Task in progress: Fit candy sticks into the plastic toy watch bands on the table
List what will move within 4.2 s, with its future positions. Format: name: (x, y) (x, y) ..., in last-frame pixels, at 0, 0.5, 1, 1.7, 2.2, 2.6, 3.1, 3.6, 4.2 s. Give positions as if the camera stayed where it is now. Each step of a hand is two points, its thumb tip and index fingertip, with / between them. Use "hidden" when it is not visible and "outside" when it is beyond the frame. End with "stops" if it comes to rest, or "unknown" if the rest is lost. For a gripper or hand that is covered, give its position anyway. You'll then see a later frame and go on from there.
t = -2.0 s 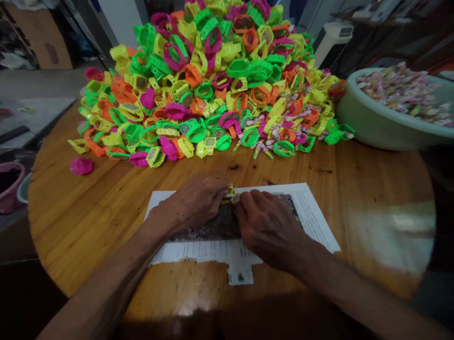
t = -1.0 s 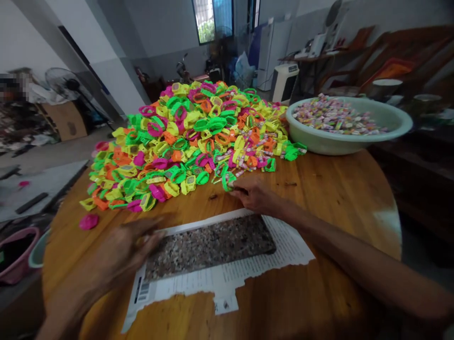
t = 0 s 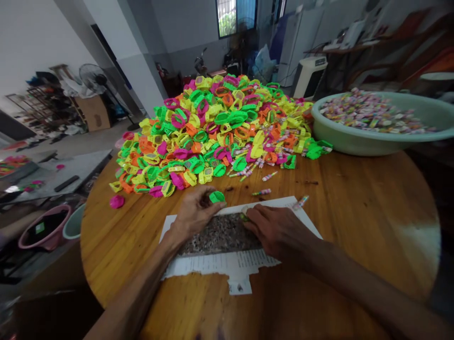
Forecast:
green toy watch band: (216, 197) (222, 204) (216, 213) (214, 216) stops
wrapped candy stick: (245, 217) (303, 207) (256, 212) (241, 252) (239, 273) (240, 265) (239, 232) (235, 222) (228, 218)
left hand: (226, 202)/(219, 193) (229, 212)/(226, 196) (221, 218)/(226, 206) (217, 223)/(222, 209) (219, 223)/(221, 207) (219, 223)/(221, 208) stops
right hand: (254, 221)/(252, 224) (304, 215)/(304, 219) (266, 222)/(263, 224) (257, 254)/(242, 246) (260, 287)/(255, 290) (270, 289)/(253, 283) (241, 237)/(242, 233) (242, 228)/(240, 231) (236, 226)/(232, 229)

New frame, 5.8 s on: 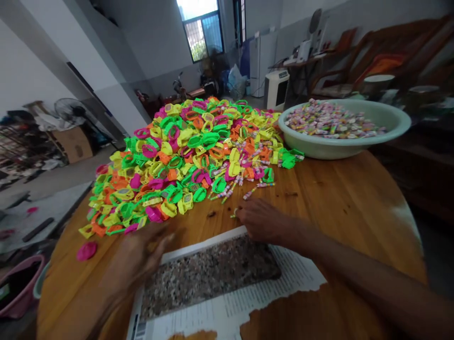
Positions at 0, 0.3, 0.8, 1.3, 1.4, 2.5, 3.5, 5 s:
green toy watch band: (219, 185) (220, 183) (203, 223) (201, 248) (202, 249) (204, 247) outside hidden
wrapped candy stick: (236, 213) (234, 212) (222, 243) (221, 260) (223, 258) (209, 257) outside hidden
green toy watch band: (200, 194) (200, 194) (200, 194) (200, 194) (200, 194) (200, 194) (200, 194) (203, 248)
wrapped candy stick: (250, 193) (250, 193) (250, 193) (250, 193) (250, 193) (250, 193) (246, 194) (214, 254)
left hand: (168, 238)/(169, 229) (219, 185)/(220, 174) (194, 216)/(199, 216) (191, 249)/(191, 253) (191, 249)/(190, 253) (192, 246)/(190, 250) (80, 296)/(93, 280) (203, 261)/(210, 257)
right hand: (246, 224)/(244, 224) (248, 224)/(242, 223) (243, 251)/(233, 251) (224, 269)/(222, 259) (226, 268)/(225, 260) (227, 270)/(224, 272) (259, 205)/(248, 199) (223, 264)/(220, 265)

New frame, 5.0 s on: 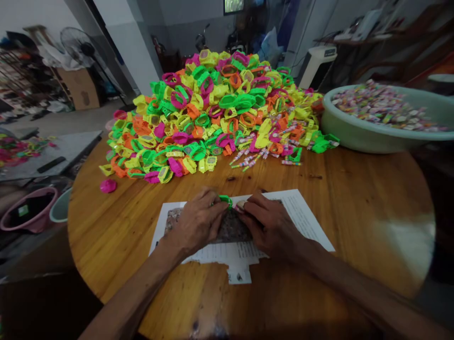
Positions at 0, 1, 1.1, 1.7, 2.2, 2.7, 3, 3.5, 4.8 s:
orange toy watch band: hidden hidden hidden hidden (257, 181) (263, 180) (242, 179) (222, 202) (228, 199)
wrapped candy stick: hidden hidden hidden hidden hidden (277, 175) (272, 178) (239, 202) hidden
right hand: (245, 215)/(241, 217) (239, 231)/(239, 231) (237, 231)/(238, 228) (282, 153)/(275, 152) (266, 176)/(268, 183) (282, 176)/(284, 183) (278, 186)/(273, 186) (248, 213)/(247, 215) (241, 225)/(244, 232)

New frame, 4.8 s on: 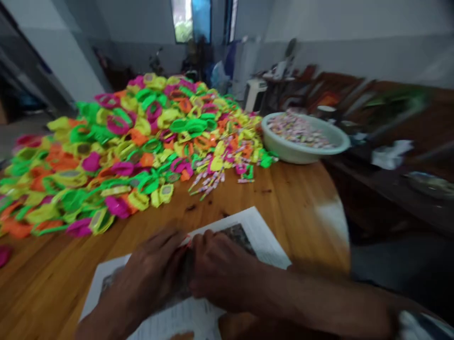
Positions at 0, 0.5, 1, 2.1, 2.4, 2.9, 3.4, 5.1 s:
green toy watch band: (248, 173) (250, 168) (234, 181) (199, 218) (190, 234) (194, 235) (195, 236) hidden
wrapped candy stick: (245, 180) (245, 180) hidden (260, 211) (248, 229) (210, 242) (208, 239) hidden
right hand: (205, 268)/(210, 276) (256, 174)/(255, 166) (239, 189)/(240, 181) (275, 224)/(265, 221) (258, 236)/(247, 233) (222, 251)/(218, 257) (225, 252)/(217, 255) (210, 202)/(211, 204)

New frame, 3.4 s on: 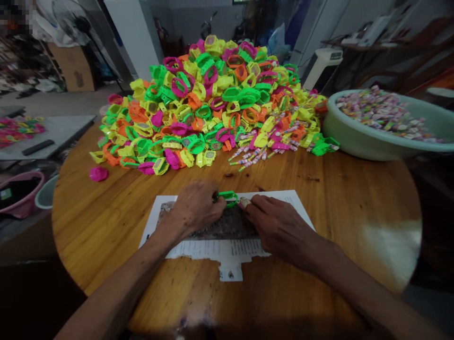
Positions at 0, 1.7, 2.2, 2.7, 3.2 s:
yellow toy watch band: hidden (216, 159) (213, 199) (212, 200) (222, 188)
wrapped candy stick: hidden (244, 168) (230, 204) (230, 204) (235, 203)
left hand: (219, 197)/(214, 204) (206, 164)/(205, 172) (205, 197)/(201, 204) (213, 204)/(218, 196) (227, 190)/(225, 176)
right hand: (256, 217)/(246, 217) (248, 172)/(248, 175) (238, 213)/(235, 214) (238, 215)/(233, 211) (241, 212)/(237, 211)

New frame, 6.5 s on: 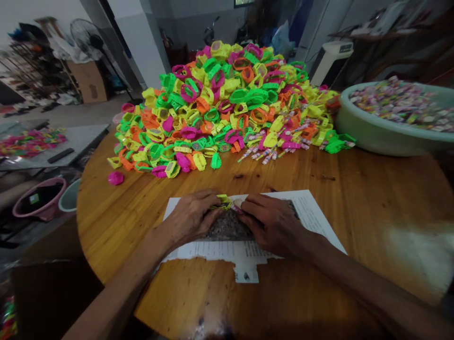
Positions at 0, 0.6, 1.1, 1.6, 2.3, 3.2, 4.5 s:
green toy watch band: (216, 161) (216, 161) (216, 161) (220, 175) (227, 198) (223, 201) hidden
wrapped candy stick: hidden hidden (243, 155) (239, 166) (240, 201) (231, 207) hidden
right hand: (244, 215)/(241, 216) (246, 225)/(240, 227) (245, 161)/(246, 166) (244, 172)/(242, 170) (251, 209)/(250, 215) (251, 226)/(246, 229) (253, 165)/(256, 167)

